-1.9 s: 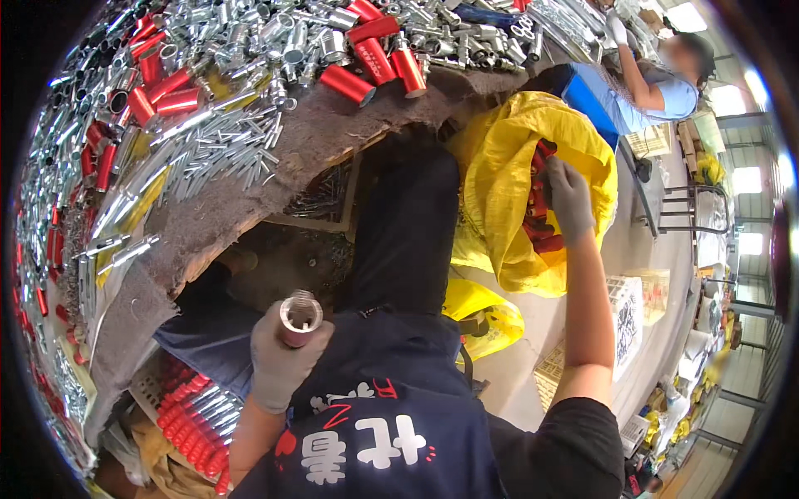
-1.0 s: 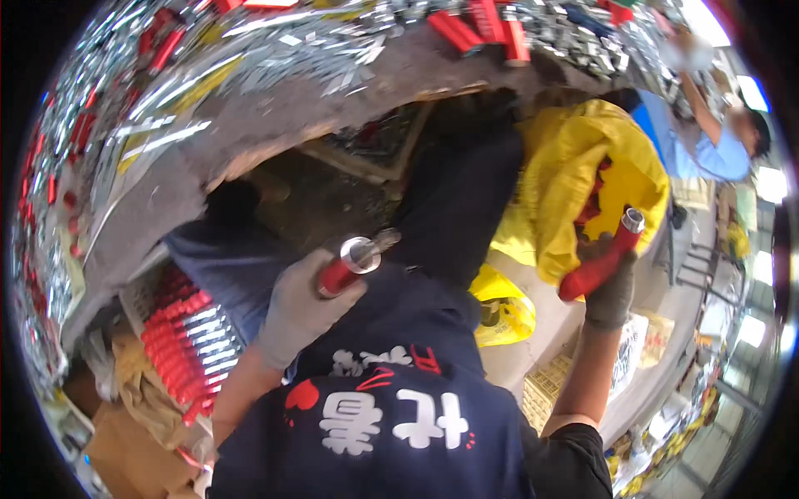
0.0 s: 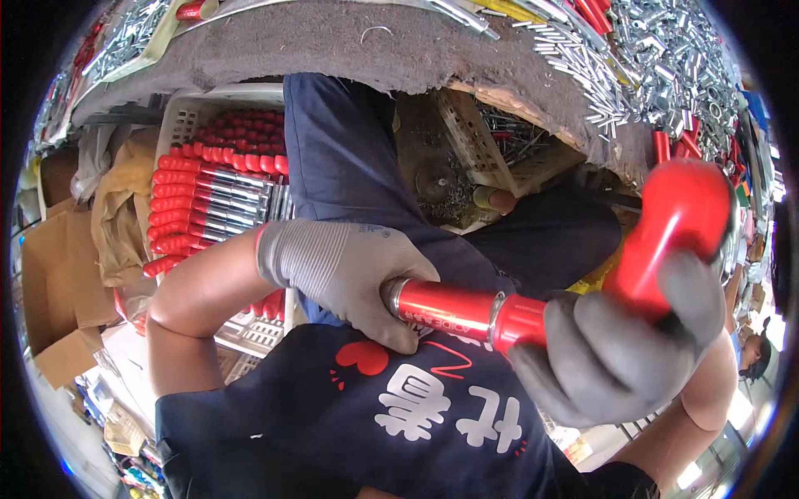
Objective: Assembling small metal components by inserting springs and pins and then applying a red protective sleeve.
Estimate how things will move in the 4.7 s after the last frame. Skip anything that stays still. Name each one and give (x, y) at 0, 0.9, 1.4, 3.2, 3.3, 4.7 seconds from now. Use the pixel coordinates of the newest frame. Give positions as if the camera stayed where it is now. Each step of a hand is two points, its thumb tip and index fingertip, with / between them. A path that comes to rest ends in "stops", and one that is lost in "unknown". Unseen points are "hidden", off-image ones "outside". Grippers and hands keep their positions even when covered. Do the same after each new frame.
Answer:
steel barrel with red sleeve: (437, 306) (433, 222) (422, 133) (412, 105) (412, 108) (427, 283)
red pistol-grip handle: (630, 281) (543, 240) (580, 70) (542, 44) (539, 39) (543, 287)
left hand: (409, 354)/(400, 325) (398, 233)/(404, 201) (440, 192)/(434, 176) (433, 144)/(418, 122) (432, 149)/(421, 129) (410, 316)/(394, 284)
right hand: (555, 311)/(539, 320) (518, 277)/(524, 225) (560, 87)/(574, 42) (517, 5)/outside (524, 8)/outside (551, 291)/(526, 271)

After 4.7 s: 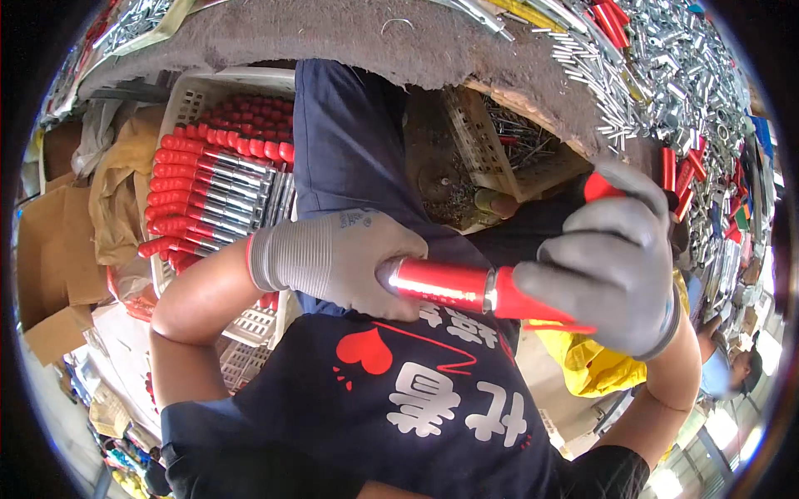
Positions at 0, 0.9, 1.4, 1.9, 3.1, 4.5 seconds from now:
steel barrel with red sleeve: (431, 282) (392, 193) (424, 213) (441, 190) outside (508, 186)
red pistol-grip handle: (549, 297) (509, 241) (523, 266) (523, 259) (585, 178) (390, 173)
left hand: (411, 314)/(396, 280) (366, 196)/(379, 175) (400, 206)/(405, 193) (412, 194)/(423, 177) outside/(542, 6) (514, 211)/(516, 157)
right hand: (556, 302)/(536, 279) (480, 271)/(492, 234) (513, 283)/(504, 245) (519, 264)/(517, 222) (653, 123)/(654, 127) (656, 140)/(665, 133)

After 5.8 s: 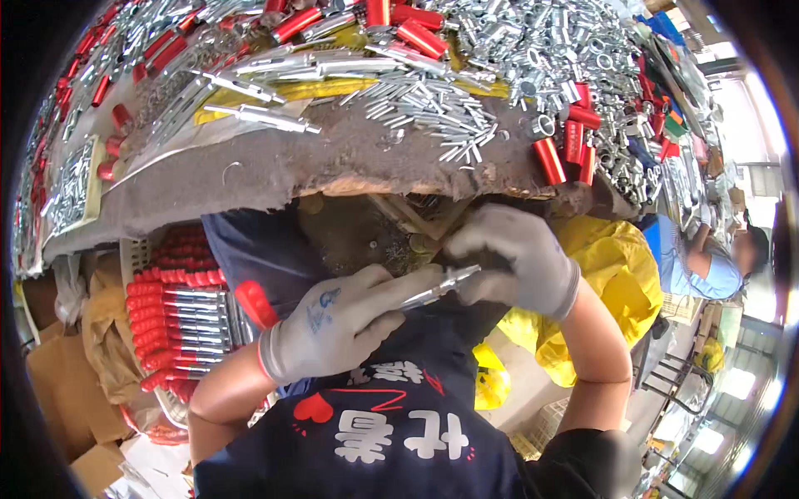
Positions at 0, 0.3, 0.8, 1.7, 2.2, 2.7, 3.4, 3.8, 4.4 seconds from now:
steel barrel with red sleeve: (393, 303) (360, 286) (340, 350) (345, 337) (349, 345) (352, 342) (343, 302) (303, 297) (384, 257)
red pistol-grip handle: (256, 303) (248, 315) (230, 346) (225, 342) (231, 346) (229, 340) (237, 317) (235, 305) (451, 311)
stepped steel nozzle: (459, 276) (410, 250) (396, 331) (390, 322) (393, 332) (388, 332) (390, 289) hidden hidden
steel cap nut: (543, 126) (542, 129) (421, 323) (389, 322) (392, 330) (382, 335) hidden hidden hidden
left hand: (393, 317)/(430, 263) (357, 308)/(372, 257) (349, 361)/(366, 317) (353, 349)/(366, 307) (355, 356)/(370, 317) (356, 353)/(371, 314) (367, 315)/(368, 278) (365, 294)/(370, 252) (323, 206)/(333, 208)
right hand: (469, 266)/(463, 233) (537, 136)/(549, 128) (432, 341)/(416, 309) (394, 328)/(389, 299) (398, 344)/(390, 313) (392, 352)/(384, 321) (403, 271)/(404, 268) (410, 257)/(410, 254) (448, 292)/(430, 287)

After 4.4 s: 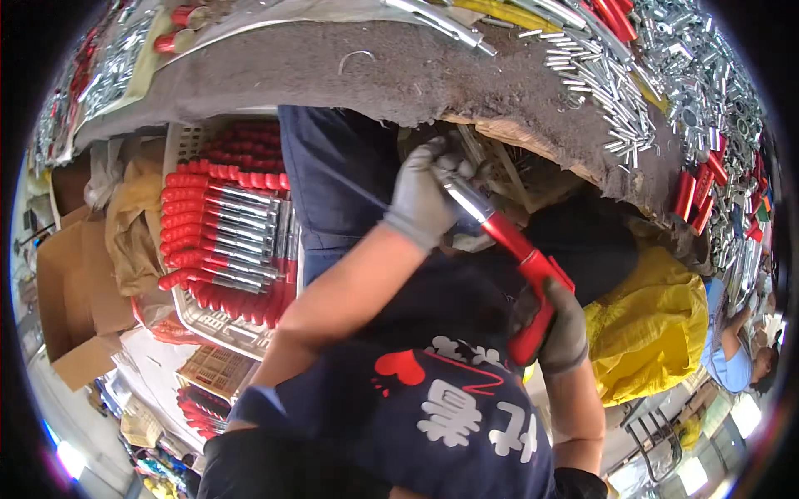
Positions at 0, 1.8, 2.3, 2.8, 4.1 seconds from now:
red pistol-grip handle: (541, 303) hidden hidden (546, 198) (557, 210)
left hand: (432, 137)/(444, 143) (506, 185)/(500, 183) (206, 247)/(165, 251) (190, 250)/(171, 253) (190, 262)/(156, 268)
right hand: (550, 285)/(523, 267) (486, 218)/(484, 198) (520, 224)/(521, 203) (512, 221)/(512, 198) (526, 229)/(530, 207)

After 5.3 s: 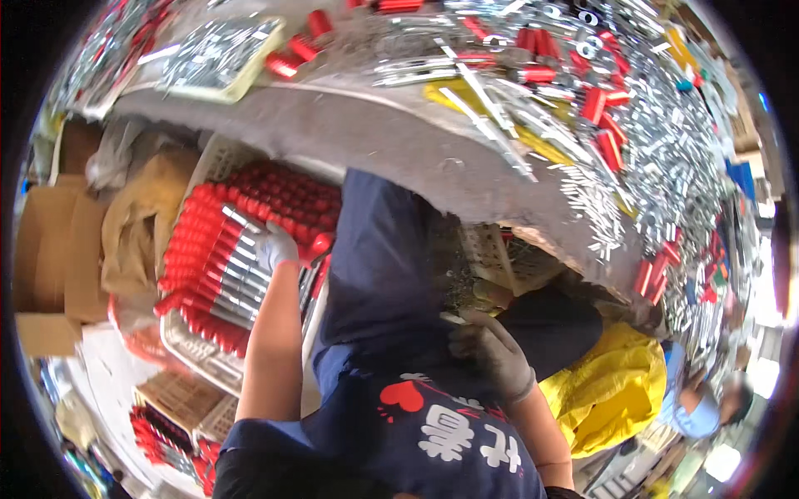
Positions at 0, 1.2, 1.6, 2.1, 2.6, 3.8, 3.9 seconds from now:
slotted steel piston rod: hidden (666, 252) (643, 302) (627, 252) (657, 195) hidden hidden
chrome steel barrel tube: hidden hidden (572, 289) (508, 273) (481, 257) (429, 240) (430, 238)
left hand: (272, 222)/(252, 231) (541, 90)/(536, 72) (564, 296)/(582, 270) (521, 287)/(520, 259) (504, 274)/(493, 254) (395, 182)/(441, 197) (386, 177)/(432, 191)
right hand: (490, 328)/(467, 312) (678, 256)/(683, 242) (654, 309)/(653, 281) (595, 274)/(596, 236) (637, 197)/(631, 176) (544, 87)/(542, 67) (553, 87)/(552, 68)

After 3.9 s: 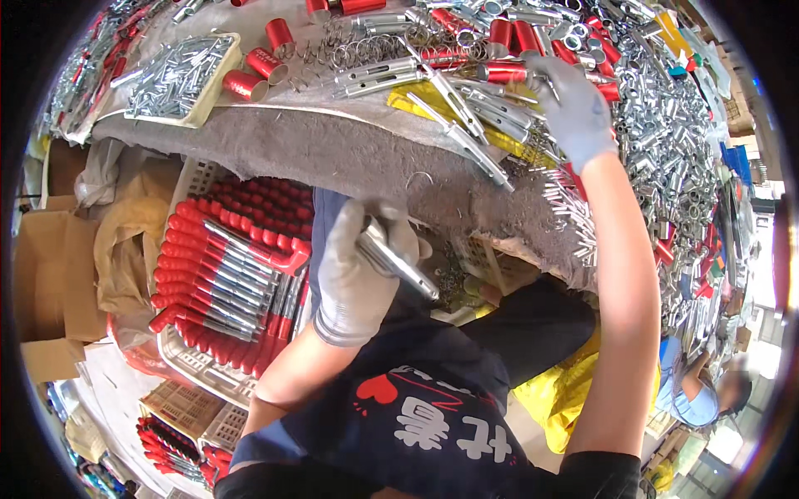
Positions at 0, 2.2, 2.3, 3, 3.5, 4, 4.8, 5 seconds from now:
slotted steel piston rod: hidden (648, 250) (586, 277) (458, 324) (446, 334) (443, 342) (458, 318) (462, 330)
chrome steel barrel tube: (398, 262) (450, 324) (448, 331) (444, 354) (438, 357) (435, 366) (447, 343) (452, 353)
red sleeve with white lettering: (576, 181) (576, 181) (576, 181) (576, 181) (576, 181) (576, 181) (598, 228) (588, 259)
left hand: (350, 203)/(399, 213) (454, 336)/(449, 322) (457, 343)/(449, 331) (468, 300)/(472, 295) (454, 302)/(460, 301) (454, 306)/(460, 302) (451, 330)/(463, 318) (459, 342)/(469, 335)
right hand: (535, 85)/(534, 64) (670, 231)/(653, 210) (632, 252)/(609, 235) (502, 307)/(509, 300) (601, 244)/(602, 227) (454, 343)/(454, 338) (611, 240)/(620, 193) (594, 284)/(604, 238)

